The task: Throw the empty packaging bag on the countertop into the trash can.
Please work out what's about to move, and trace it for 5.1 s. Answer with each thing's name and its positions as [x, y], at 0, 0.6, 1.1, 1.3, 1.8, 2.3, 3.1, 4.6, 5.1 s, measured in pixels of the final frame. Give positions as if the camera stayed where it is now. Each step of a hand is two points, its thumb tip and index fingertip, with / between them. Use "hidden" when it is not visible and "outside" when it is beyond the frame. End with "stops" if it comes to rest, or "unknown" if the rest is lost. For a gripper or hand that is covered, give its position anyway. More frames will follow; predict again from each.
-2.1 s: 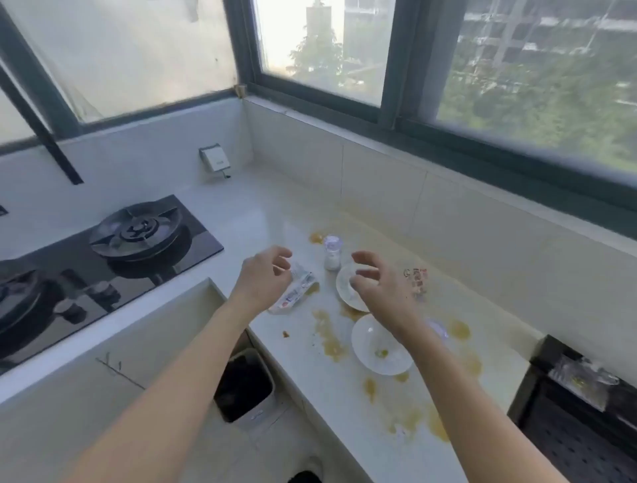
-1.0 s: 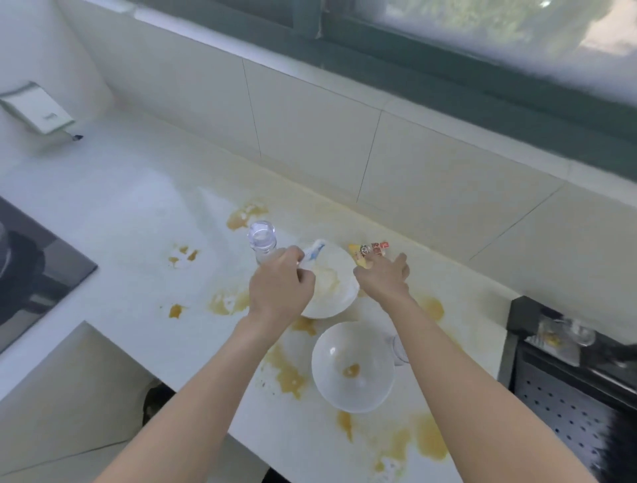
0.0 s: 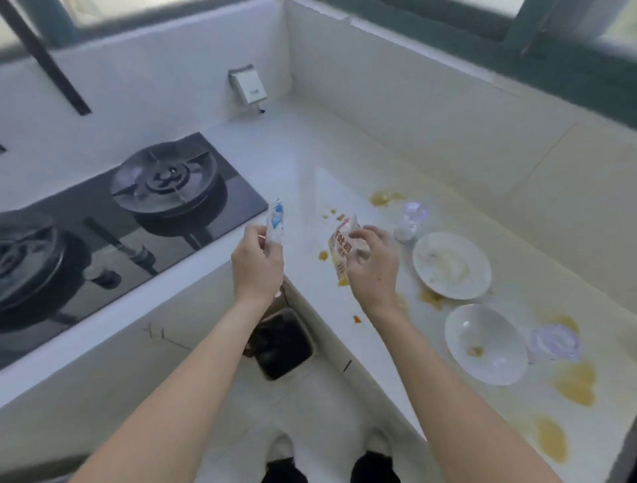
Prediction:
white and blue packaging bag: [276, 227] [241, 350] [262, 344] [263, 342] hidden hidden hidden hidden hidden
clear snack wrapper with red and yellow print: [342, 248] [282, 346] [281, 345] [281, 353] stops
left hand: [270, 236]/[271, 234] [234, 353]/[236, 348] [262, 351]/[256, 346] [257, 353]/[253, 344] [265, 332]/[275, 317] outside unknown
right hand: [357, 253]/[350, 234] [281, 347]/[278, 337] [278, 349]/[284, 339] [284, 348]/[287, 337] [294, 345]/[296, 322] outside unknown

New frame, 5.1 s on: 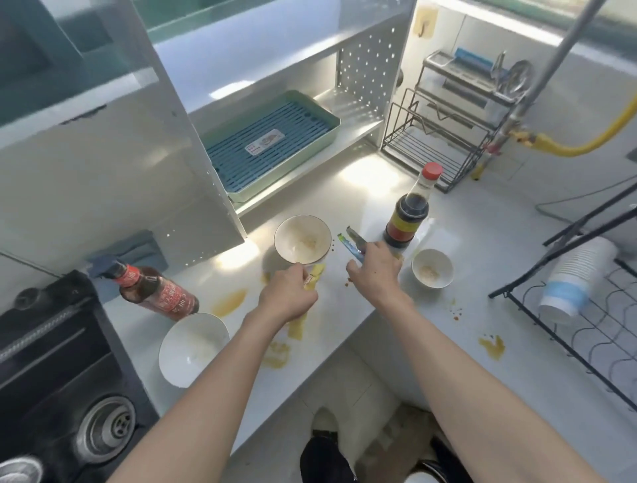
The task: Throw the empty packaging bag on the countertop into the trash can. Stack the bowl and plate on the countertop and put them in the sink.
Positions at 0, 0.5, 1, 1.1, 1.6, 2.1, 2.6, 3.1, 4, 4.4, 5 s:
yellow-edged snack wrapper: [313, 278] [82, 410] hidden hidden hidden hidden outside outside hidden hidden hidden
blue and green wrapper: [351, 246] [150, 408] hidden hidden hidden hidden outside outside hidden hidden hidden
left hand: [309, 292]/[307, 280] [91, 399]/[86, 378] unknown
right hand: [357, 259]/[361, 253] [192, 368]/[197, 347] unknown

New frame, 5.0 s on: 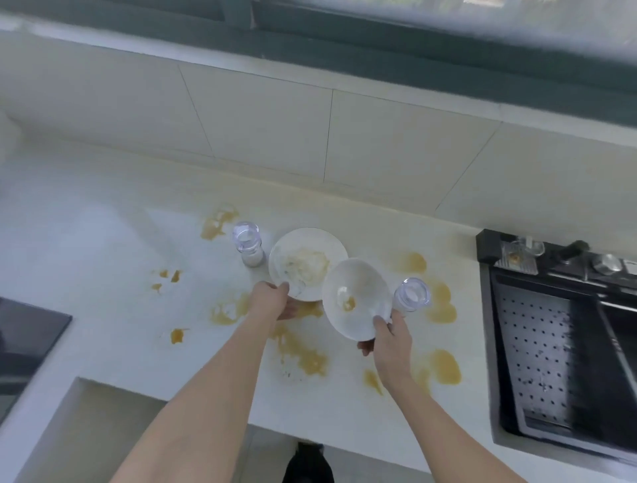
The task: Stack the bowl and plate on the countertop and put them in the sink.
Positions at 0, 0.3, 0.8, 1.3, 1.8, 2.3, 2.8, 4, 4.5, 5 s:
white plate: [308, 263] [298, 265] [309, 236] [505, 327] outside outside outside [614, 417] [627, 395] [627, 395]
white bowl with a sauce spot: [356, 299] [345, 263] [363, 232] [581, 315] outside outside outside [617, 390] [602, 378] [602, 378]
left hand: [285, 285]/[283, 293] [285, 288]/[284, 292] [298, 259]/[294, 260] [504, 341]/[502, 340] outside outside outside [633, 392]/[606, 372] outside outside
right hand: [378, 322]/[373, 318] [364, 290]/[362, 288] [390, 265]/[386, 258] outside outside outside outside outside outside outside

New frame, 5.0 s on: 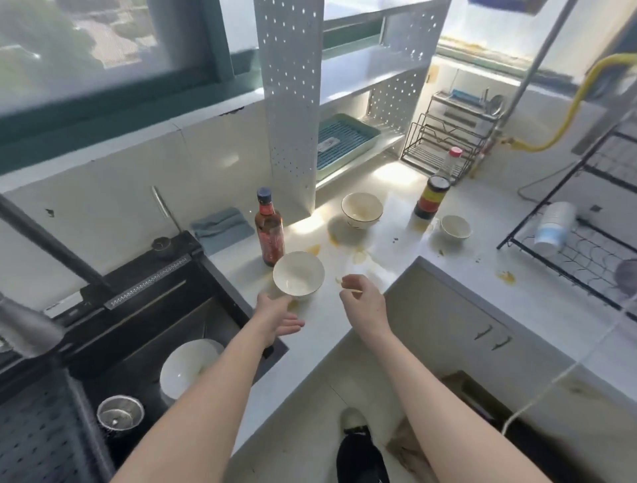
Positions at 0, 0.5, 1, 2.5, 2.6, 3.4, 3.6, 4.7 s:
plain white bowl: [299, 275] [307, 260] [328, 222] [398, 242] [396, 242] [261, 352] [211, 416] [189, 380]
dark-rimmed cream bowl: [361, 209] [361, 209] [372, 199] [397, 226] [395, 225] [256, 333] [205, 393] [186, 370]
small white bowl: [455, 228] [455, 228] [455, 228] [444, 206] [431, 199] [255, 318] [202, 381] [193, 364]
left hand: [293, 297]/[270, 293] [297, 275]/[294, 264] [317, 233]/[317, 224] [387, 234]/[383, 227] [384, 234]/[379, 226] [237, 353]/[238, 338] [174, 428]/[175, 404] [179, 387]/[177, 372]
right hand: [347, 292]/[342, 279] [367, 229]/[376, 227] [385, 213]/[379, 212] [458, 217]/[453, 214] [449, 205]/[438, 199] [276, 307]/[280, 305] [220, 363]/[225, 357] [205, 349]/[200, 351]

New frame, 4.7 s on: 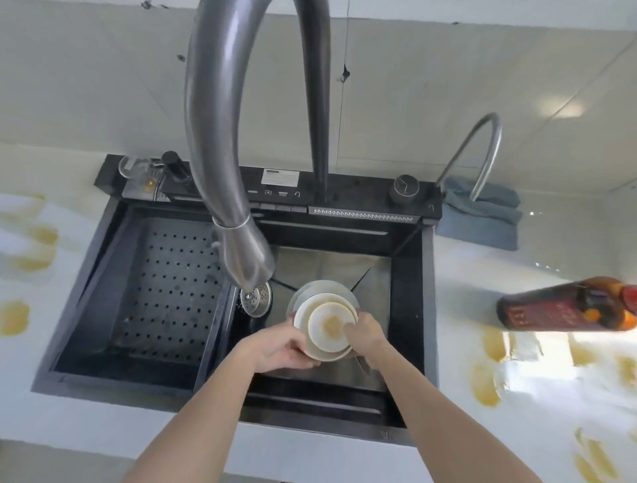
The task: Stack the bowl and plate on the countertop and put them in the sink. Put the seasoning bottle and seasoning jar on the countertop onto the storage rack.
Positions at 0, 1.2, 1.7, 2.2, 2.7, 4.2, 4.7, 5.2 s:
plain white bowl: [320, 349] [319, 327] stops
dark-rimmed cream bowl: [324, 332] [323, 317] stops
small white bowl: [331, 326] [325, 309] stops
left hand: [310, 350]/[315, 323] [215, 323]/[209, 285] outside outside outside outside unknown
right hand: [352, 326]/[345, 317] [240, 318]/[243, 294] outside outside outside outside outside unknown

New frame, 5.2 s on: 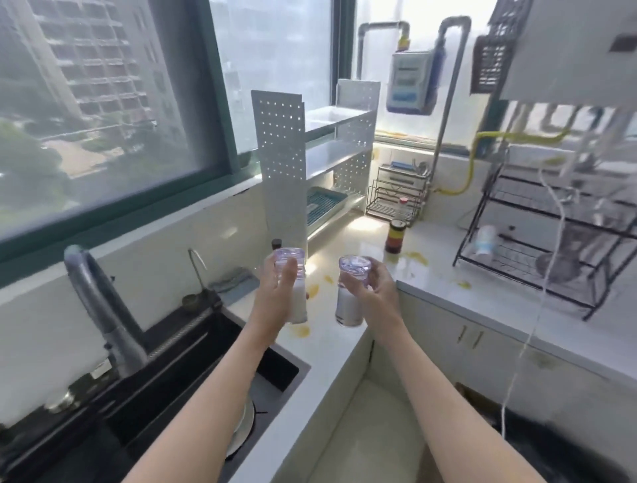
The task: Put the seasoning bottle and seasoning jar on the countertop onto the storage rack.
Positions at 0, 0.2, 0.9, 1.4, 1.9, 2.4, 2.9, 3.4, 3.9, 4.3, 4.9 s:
clear seasoning jar: [292, 285] [310, 241] [328, 165] [318, 151] [314, 156] [312, 153] [312, 153] [312, 153] [312, 153] [312, 153] hidden
clear seasoning jar: [351, 290] [357, 246] [347, 163] [331, 148] [325, 152] [322, 148] [322, 148] [322, 148] [322, 148] [322, 148] hidden
dark-capped sauce bottle with red label: [277, 246] [277, 246] [277, 246] [277, 246] [277, 246] [277, 246] [277, 246] [277, 246] [286, 263] [295, 226] [329, 100]
red-capped sauce bottle with yellow label: [396, 232] [396, 232] [396, 232] [396, 232] [396, 232] [396, 232] [392, 239] [337, 254] [304, 272] [314, 241] [333, 114]
left hand: [295, 256]/[291, 255] [312, 221]/[314, 217] [338, 156]/[323, 148] [324, 144]/[323, 138] [320, 143]/[317, 142] [368, 175]/[360, 164] [379, 208]/[375, 197] [320, 217]/[324, 206] [286, 249]/[270, 255] [291, 207]/[288, 214] [335, 46]/[328, 55]
right hand: [339, 273]/[354, 260] [352, 232]/[356, 223] [348, 151]/[357, 150] [330, 138]/[338, 134] [322, 141]/[327, 133] [379, 185]/[376, 178] [396, 204]/[398, 206] [332, 208]/[335, 208] [293, 227]/[297, 229] [306, 189]/[309, 193] [342, 48]/[339, 57]

